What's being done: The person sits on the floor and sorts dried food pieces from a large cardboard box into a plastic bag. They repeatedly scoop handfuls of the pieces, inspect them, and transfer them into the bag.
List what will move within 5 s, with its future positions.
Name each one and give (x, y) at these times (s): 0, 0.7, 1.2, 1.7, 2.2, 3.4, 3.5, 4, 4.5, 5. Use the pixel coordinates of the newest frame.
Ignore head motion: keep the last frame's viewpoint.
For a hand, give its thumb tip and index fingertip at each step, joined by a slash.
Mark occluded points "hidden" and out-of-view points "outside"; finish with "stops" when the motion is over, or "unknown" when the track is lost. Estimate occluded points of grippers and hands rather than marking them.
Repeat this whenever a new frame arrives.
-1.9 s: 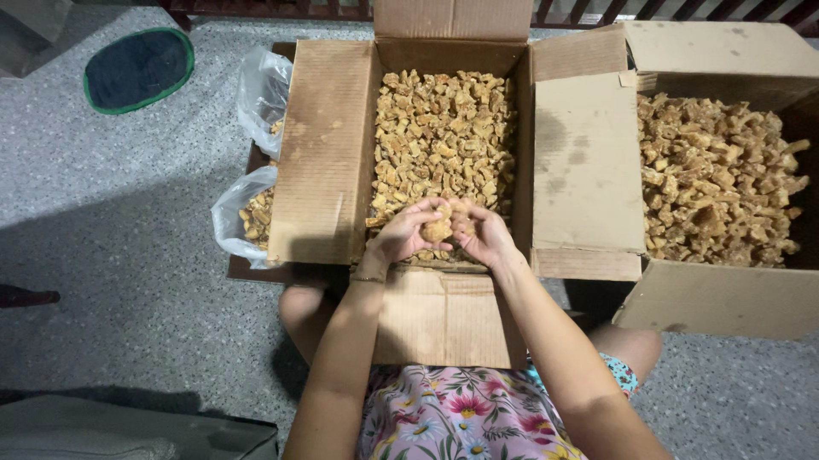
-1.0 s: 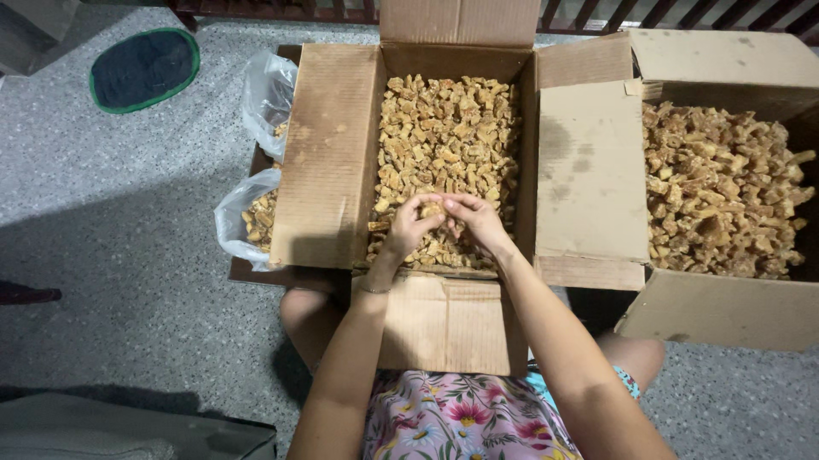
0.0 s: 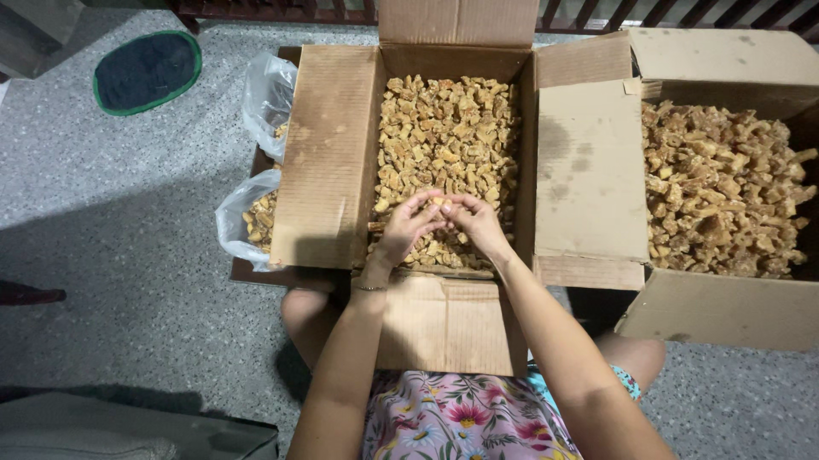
handful of dried golden food pieces: (444, 208) (463, 213) (449, 215) (463, 211) (456, 216) (751, 169) hidden hidden hidden hidden
left hand: (434, 206)/(442, 192) (434, 207)/(437, 188) (433, 208)/(442, 198) (422, 201)/(433, 186) (436, 195)/(445, 186) (432, 206)/(433, 187) (440, 212)/(447, 193) (449, 250)/(455, 225) (442, 179)/(457, 176) (450, 192)/(456, 172)
right hand: (447, 206)/(442, 200) (475, 186)/(464, 190) (455, 202)/(449, 204) (481, 183)/(465, 190) (458, 199)/(447, 202) (747, 162)/(783, 142) (732, 166)/(784, 141) (514, 184)/(517, 175) (485, 188)/(466, 191) (478, 184)/(450, 186)

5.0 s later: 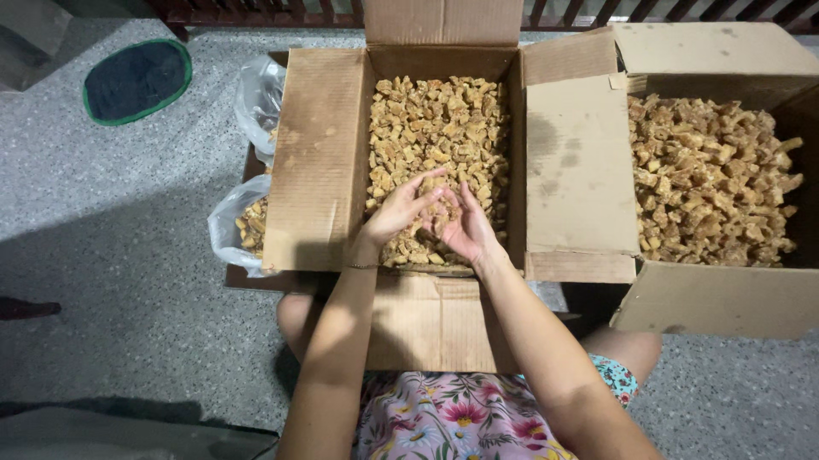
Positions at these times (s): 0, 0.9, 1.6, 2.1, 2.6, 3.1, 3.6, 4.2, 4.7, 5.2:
handful of dried golden food pieces: (440, 210) (457, 205) (458, 208) (470, 202) (473, 203) (462, 204) (462, 199) (628, 167) hidden hidden
left hand: (439, 192)/(445, 172) (383, 184)/(403, 181) (445, 199)/(454, 185) (389, 203)/(399, 185) (403, 202)/(409, 188) (421, 181)/(434, 190) (393, 175)/(395, 166) (385, 208)/(388, 195) (419, 178)/(424, 166) (465, 141)/(462, 135)
right hand: (468, 183)/(440, 187) (472, 183)/(449, 178) (478, 186)/(449, 188) (492, 181)/(476, 175) (492, 184)/(476, 177) (487, 178)/(455, 171) (486, 178)/(464, 172) (662, 145)/(643, 143) (567, 186)/(563, 180) (492, 214)/(487, 202)

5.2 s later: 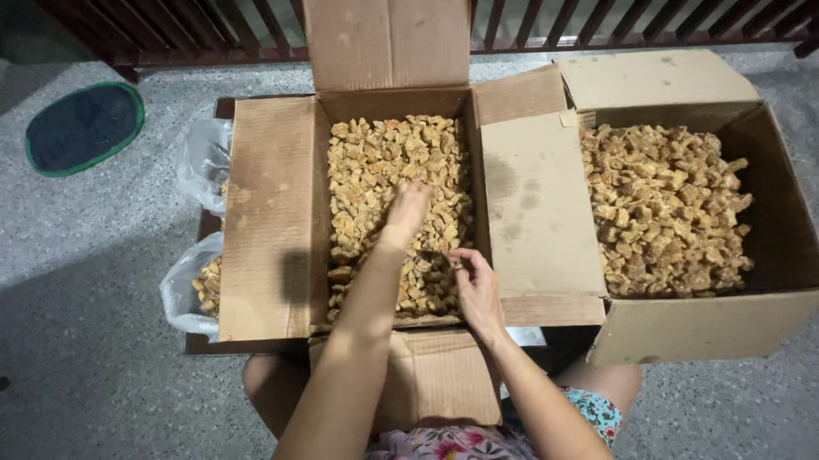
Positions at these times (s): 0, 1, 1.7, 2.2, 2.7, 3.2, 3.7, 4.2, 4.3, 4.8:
handful of dried golden food pieces: hidden (412, 261) (417, 263) (433, 276) (433, 279) (449, 282) (461, 275) (458, 269) (458, 267) (423, 257)
left hand: (428, 192)/(425, 184) (397, 259)/(411, 256) (394, 259)/(412, 254) (426, 278)/(425, 260) (427, 277)/(421, 270) (451, 285)/(454, 265) (465, 211)/(472, 188) (433, 246)/(440, 236) (419, 252)/(422, 243) (400, 251)/(419, 239)
right hand: (460, 268)/(453, 255) (430, 267)/(424, 255) (441, 258)/(430, 258) (448, 255)/(435, 256) (445, 252)/(434, 257) (457, 256)/(444, 255) (467, 255)/(456, 261) (469, 253)/(455, 249) (468, 252)/(457, 246) (447, 234)/(420, 236)

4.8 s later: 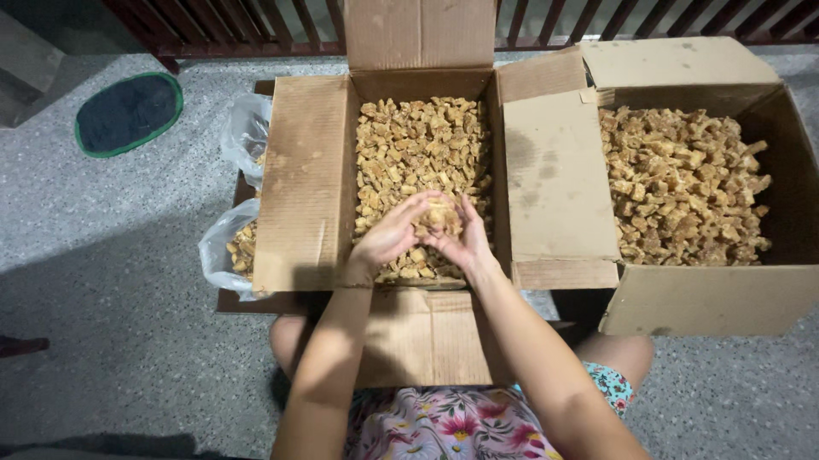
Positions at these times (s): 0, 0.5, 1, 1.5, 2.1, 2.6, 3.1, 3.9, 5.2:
handful of dried golden food pieces: (443, 218) (447, 221) (446, 216) (446, 220) (454, 213) (696, 176) hidden hidden hidden
left hand: (423, 205)/(441, 197) (438, 200)/(437, 195) (406, 183)/(427, 187) (428, 192)/(438, 185) (380, 210)/(378, 200) (402, 222)/(394, 196) (446, 219)/(426, 177) (430, 211)/(439, 212) (424, 199)/(425, 180)
right hand: (467, 197)/(441, 198) (468, 192)/(440, 195) (471, 192)/(442, 189) (463, 194)/(430, 196) (466, 195)/(453, 188) (700, 155)/(727, 147) (655, 163)/(685, 152) (470, 202)/(454, 202) (475, 197)/(444, 191)

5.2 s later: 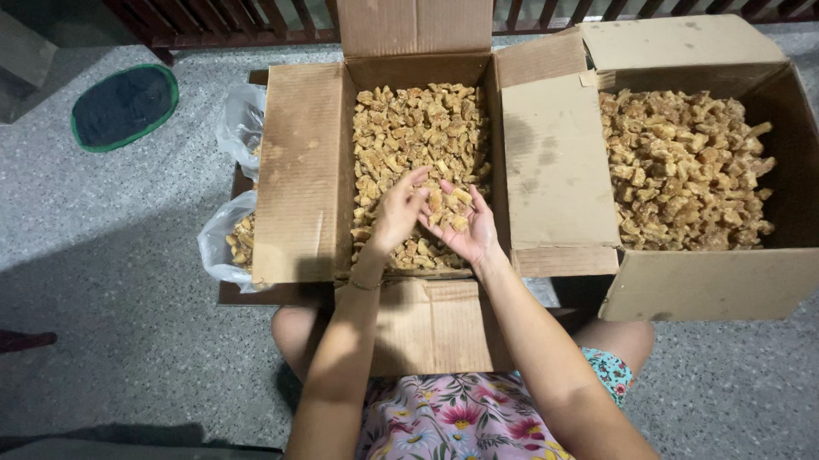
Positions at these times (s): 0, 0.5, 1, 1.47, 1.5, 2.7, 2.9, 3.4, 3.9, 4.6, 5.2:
handful of dried golden food pieces: (449, 208) (496, 198) hidden hidden hidden hidden hidden hidden hidden hidden hidden
left hand: (421, 191)/(422, 171) (404, 216)/(404, 203) (407, 218)/(406, 204) (407, 219)/(408, 202) (407, 219)/(408, 202) (429, 162)/(422, 139) (455, 109)/(446, 84) (467, 134)/(449, 99) (433, 217)/(429, 184) (443, 216)/(438, 180) (430, 179)/(442, 176)
right hand: (473, 187)/(442, 182) (513, 173)/(502, 167) (708, 129)/(725, 117) (610, 187)/(628, 151) (611, 193)/(627, 156) (456, 208)/(458, 180) (463, 209)/(466, 185) (465, 204)/(472, 181) (463, 205)/(467, 188) (466, 187)/(444, 187) (474, 180)/(448, 178)

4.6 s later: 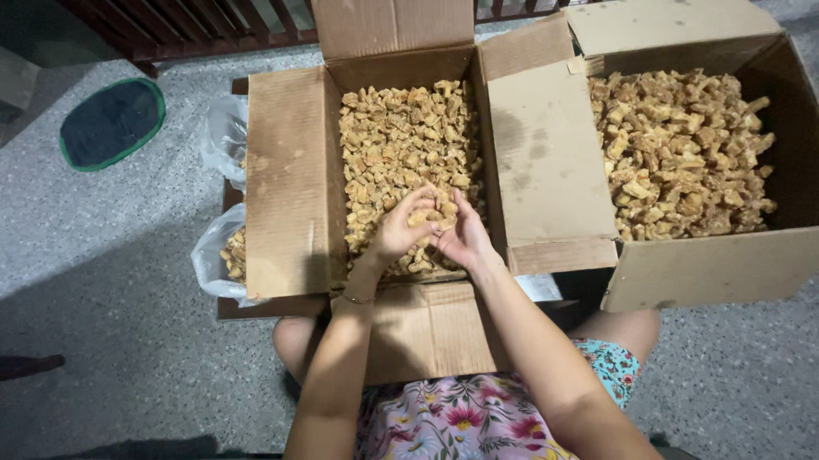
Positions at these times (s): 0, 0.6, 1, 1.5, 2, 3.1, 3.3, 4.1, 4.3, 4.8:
handful of dried golden food pieces: (436, 212) (445, 206) (451, 205) (455, 202) (439, 210) (447, 210) stops
left hand: (436, 221)/(430, 186) (421, 185)/(433, 181) (386, 182)/(403, 180) (458, 212)/(449, 193) (425, 197)/(427, 190) (438, 191)/(450, 178) (436, 195)/(442, 184) (379, 196)/(387, 185) (390, 187)/(400, 172) (431, 174)/(438, 159)
right hand: (459, 190)/(436, 191) (467, 182)/(439, 182) (465, 184)/(443, 179) (464, 181)/(439, 177) (451, 186)/(437, 191) (464, 180)/(434, 179) (466, 177)/(433, 180) (474, 175)/(443, 172) (471, 174)/(435, 175) (464, 174)/(432, 177)

